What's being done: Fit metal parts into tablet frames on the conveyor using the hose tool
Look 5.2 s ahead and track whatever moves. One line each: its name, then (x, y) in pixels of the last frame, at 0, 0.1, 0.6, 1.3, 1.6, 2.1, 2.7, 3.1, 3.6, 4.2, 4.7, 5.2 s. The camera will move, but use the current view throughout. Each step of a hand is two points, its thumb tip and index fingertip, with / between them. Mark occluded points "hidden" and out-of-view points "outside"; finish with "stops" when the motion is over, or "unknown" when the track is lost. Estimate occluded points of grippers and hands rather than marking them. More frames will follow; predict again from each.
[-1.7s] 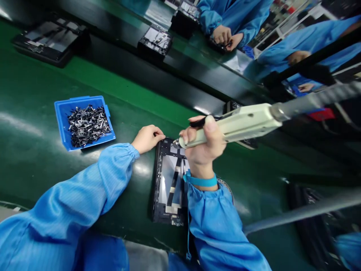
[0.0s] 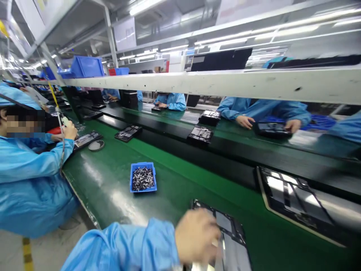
open black tablet frame: (220, 242) (219, 245) (215, 161) (220, 163) stops
left hand: (213, 248)/(221, 237) outside (193, 170)/(203, 168) (206, 189)/(199, 191) (208, 193)/(203, 192) (209, 190)/(202, 192) (209, 190)/(202, 192) (210, 189)/(202, 191) (241, 224)/(234, 225) outside outside (241, 222)/(237, 225)

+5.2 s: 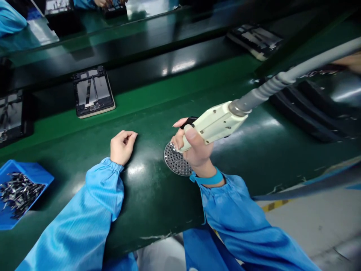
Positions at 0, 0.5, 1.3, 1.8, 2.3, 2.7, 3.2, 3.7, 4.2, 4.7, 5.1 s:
cream electric screwdriver with grey hose: (214, 124) (209, 125) (233, 140) (173, 262) (139, 248) (139, 243) (158, 258) (233, 157) (229, 150) (221, 150) (218, 147)
open tablet frame with gold rim: (93, 92) (93, 92) (66, 101) (119, 175) (128, 175) stops
small black and metal part: hidden hidden hidden hidden hidden hidden (11, 178) (73, 161) (98, 146) (113, 135) (103, 137)
left hand: (135, 134)/(136, 136) (109, 119)/(111, 121) (66, 97)/(67, 101) (124, 191)/(118, 170) (46, 172)/(48, 181) (60, 171)/(53, 181) (13, 176)/(15, 184) (73, 161)/(78, 155) (97, 146)/(93, 144) (112, 134)/(110, 134) (99, 136)/(101, 133)
right hand: (186, 125)/(177, 126) (181, 129)/(174, 128) (208, 138)/(187, 128) (159, 257)/(132, 198) (135, 235)/(121, 208) (132, 231)/(127, 213) (153, 246)/(130, 204) (210, 154)/(186, 146) (203, 148)/(186, 139) (199, 149)/(183, 140) (200, 149)/(184, 139)

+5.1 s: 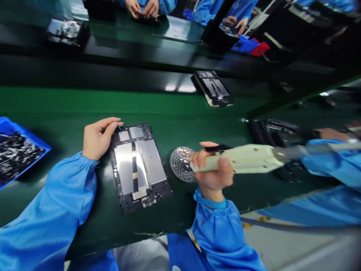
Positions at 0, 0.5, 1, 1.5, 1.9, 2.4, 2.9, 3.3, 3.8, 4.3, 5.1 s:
cream electric screwdriver with grey hose: (244, 160) (231, 137) (134, 92) (111, 97) (111, 99) (195, 103) (307, 159) (256, 153) (239, 151) (229, 147) (234, 146)
open tablet frame with gold rim: (139, 166) (139, 166) (139, 166) (139, 166) (139, 166) (140, 170) (124, 115) (107, 82) (56, 84) stops
small black and metal part: (120, 125) (114, 129) hidden hidden hidden hidden hidden hidden hidden hidden hidden
left hand: (117, 122)/(118, 120) (110, 126)/(108, 129) (117, 133)/(119, 135) (116, 133)/(119, 136) (115, 133)/(118, 135) (114, 136)/(118, 133) (129, 139)/(137, 127) (105, 106)/(105, 99) (131, 122)/(124, 125) stops
right hand: (228, 158)/(207, 147) (202, 137)/(174, 126) (109, 91)/(108, 105) (87, 99)/(91, 107) (87, 103)/(98, 120) (151, 105)/(132, 91) (271, 150)/(242, 131) (231, 149)/(214, 134) (219, 148)/(201, 141) (207, 144)/(192, 139) (212, 145)/(199, 139)

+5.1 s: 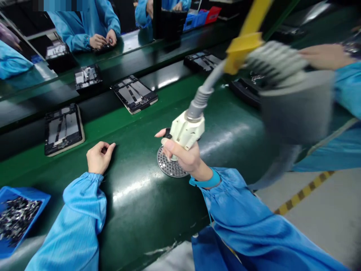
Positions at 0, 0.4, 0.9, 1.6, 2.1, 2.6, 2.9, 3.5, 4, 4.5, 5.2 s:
cream electric screwdriver with grey hose: (185, 132) (202, 141) (204, 141) (153, 222) (141, 222) (136, 231) (180, 217) (205, 144) (202, 142) (210, 148) (187, 164)
open tablet frame with gold rim: (134, 93) (130, 97) (128, 128) (125, 188) (129, 185) stops
small black and metal part: hidden hidden hidden hidden hidden (20, 204) (19, 186) (91, 166) (93, 163) (89, 159) (99, 160)
left hand: (114, 144)/(110, 150) (125, 107)/(119, 115) unknown
right hand: (160, 142)/(158, 139) (183, 151)/(166, 141) (184, 152)/(166, 144) (120, 244)/(122, 203) (119, 238)/(121, 206) (111, 248)/(121, 221) (153, 225)/(136, 193) (180, 150)/(171, 142) (177, 148)/(170, 142) (183, 154)/(173, 145) (172, 160)/(160, 152)

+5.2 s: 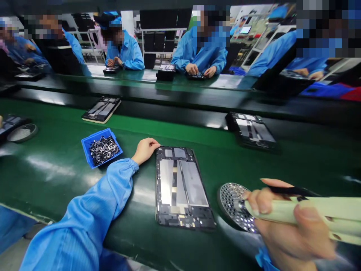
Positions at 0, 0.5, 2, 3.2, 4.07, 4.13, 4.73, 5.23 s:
cream electric screwdriver with grey hose: (322, 217) (190, 124) (337, 162) (338, 199) (335, 203) (327, 201) (360, 213) outside
open tablet frame with gold rim: (182, 185) (182, 185) (181, 187) (145, 111) (129, 110) stops
open black tablet frame: (252, 130) (252, 130) (252, 130) (252, 130) (252, 130) (252, 130) (198, 119) (190, 121)
left hand: (158, 145)/(158, 147) (159, 146)/(159, 148) (167, 161)/(169, 153) (170, 137)/(168, 136) (175, 140)/(169, 141) (175, 141)/(170, 141) (186, 118)/(179, 118) (179, 116)/(173, 113)
right hand: (299, 199)/(265, 183) (172, 121)/(170, 128) (292, 151)/(245, 140) (304, 185)/(265, 172) (296, 189)/(267, 186) (287, 188)/(265, 188) (315, 196)/(277, 173) (350, 209)/(299, 182)

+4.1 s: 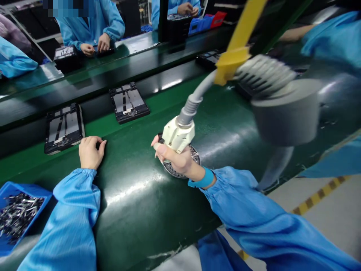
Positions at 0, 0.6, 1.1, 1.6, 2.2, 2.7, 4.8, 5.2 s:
cream electric screwdriver with grey hose: (177, 136) (182, 138) (194, 136) (146, 187) (117, 213) (115, 219) (183, 137) (183, 137)
open black tablet frame: (129, 102) (115, 108) (106, 114) (118, 188) stops
left hand: (105, 141)/(102, 144) (107, 112)/(103, 114) (95, 116)/(90, 115) (111, 207)/(104, 184) (62, 180)/(55, 187) (49, 188)/(46, 186) (86, 162)/(87, 155) (85, 163)/(89, 161)
right hand: (152, 145)/(154, 148) (158, 144)/(150, 134) (171, 142)/(159, 134) (135, 196)/(123, 178) (116, 219)/(111, 202) (115, 223)/(111, 204) (163, 143)/(157, 137) (162, 144)/(157, 139)

